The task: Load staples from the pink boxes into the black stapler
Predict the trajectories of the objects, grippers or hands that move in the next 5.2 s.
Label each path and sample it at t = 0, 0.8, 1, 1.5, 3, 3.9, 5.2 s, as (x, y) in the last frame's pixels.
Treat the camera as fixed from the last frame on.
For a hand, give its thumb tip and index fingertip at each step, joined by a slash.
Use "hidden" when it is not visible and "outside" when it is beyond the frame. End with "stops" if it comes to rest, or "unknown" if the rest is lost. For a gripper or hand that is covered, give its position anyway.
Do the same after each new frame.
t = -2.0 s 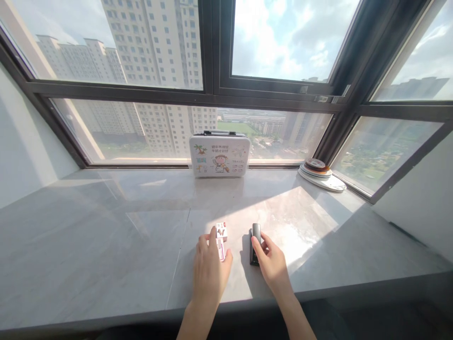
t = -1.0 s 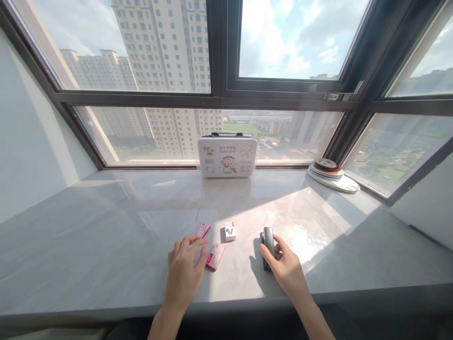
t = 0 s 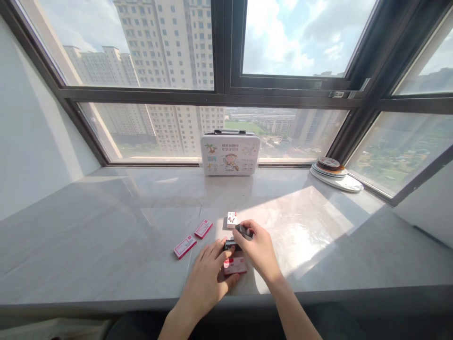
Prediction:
black stapler: (238, 238) (254, 243) (254, 243) (253, 240) (251, 241) (236, 242) (237, 244)
pink staple box: (235, 265) (236, 265) (241, 264) (230, 263) (237, 263) (207, 264) hidden
left hand: (232, 275)/(235, 252) (224, 274)/(226, 260) (224, 273)/(226, 259) (220, 272)/(226, 258) (232, 260)/(234, 255) (212, 268)/(207, 264) (211, 246)/(212, 225)
right hand: (237, 232)/(238, 231) (247, 255)/(254, 269) (260, 249)/(262, 256) (229, 243)/(229, 246) (268, 231)/(266, 230) (237, 244)/(241, 243) (243, 246)/(237, 240)

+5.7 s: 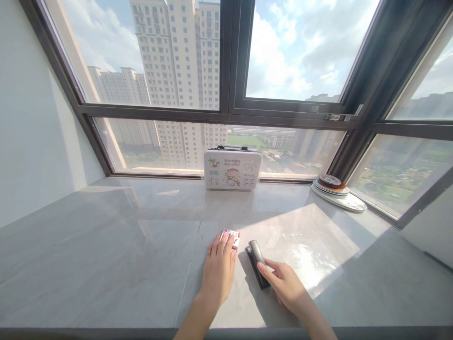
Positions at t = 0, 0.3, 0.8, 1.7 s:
black stapler: (258, 263) (231, 260) (183, 257) (182, 259)
pink staple box: (224, 234) (212, 244) (169, 244) (165, 249)
small white box: (234, 238) (222, 248) (177, 245) (175, 248)
left hand: (232, 254)/(236, 237) (220, 266)/(224, 246) (174, 262)/(178, 245) (226, 264)/(231, 245)
right hand: (259, 263)/(256, 268) (232, 265)/(229, 258) (182, 266)/(187, 251) (252, 265)/(253, 247)

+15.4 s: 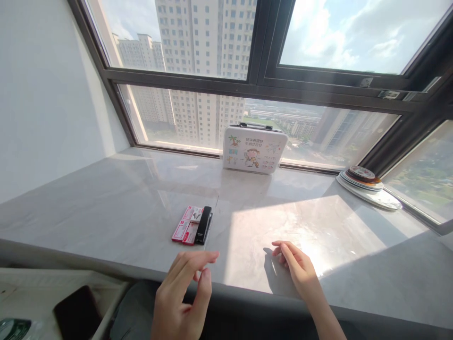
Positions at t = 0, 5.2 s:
right hand: (285, 246)/(275, 247) (296, 245)/(290, 238)

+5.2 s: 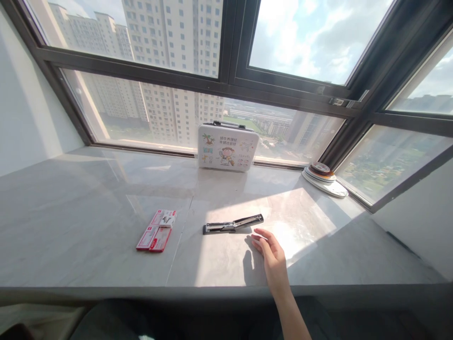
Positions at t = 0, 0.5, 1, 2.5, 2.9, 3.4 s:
pink staple box: (160, 239) (160, 239) (160, 239) (218, 250) (226, 249) (224, 252)
silver strip of staples: hidden hidden hidden (221, 250) (239, 249) (234, 251)
right hand: (261, 237)/(257, 232) (261, 237)/(257, 232) (252, 220)/(250, 226) (231, 246)/(227, 247) (244, 252)/(241, 243) (233, 257)/(229, 249)

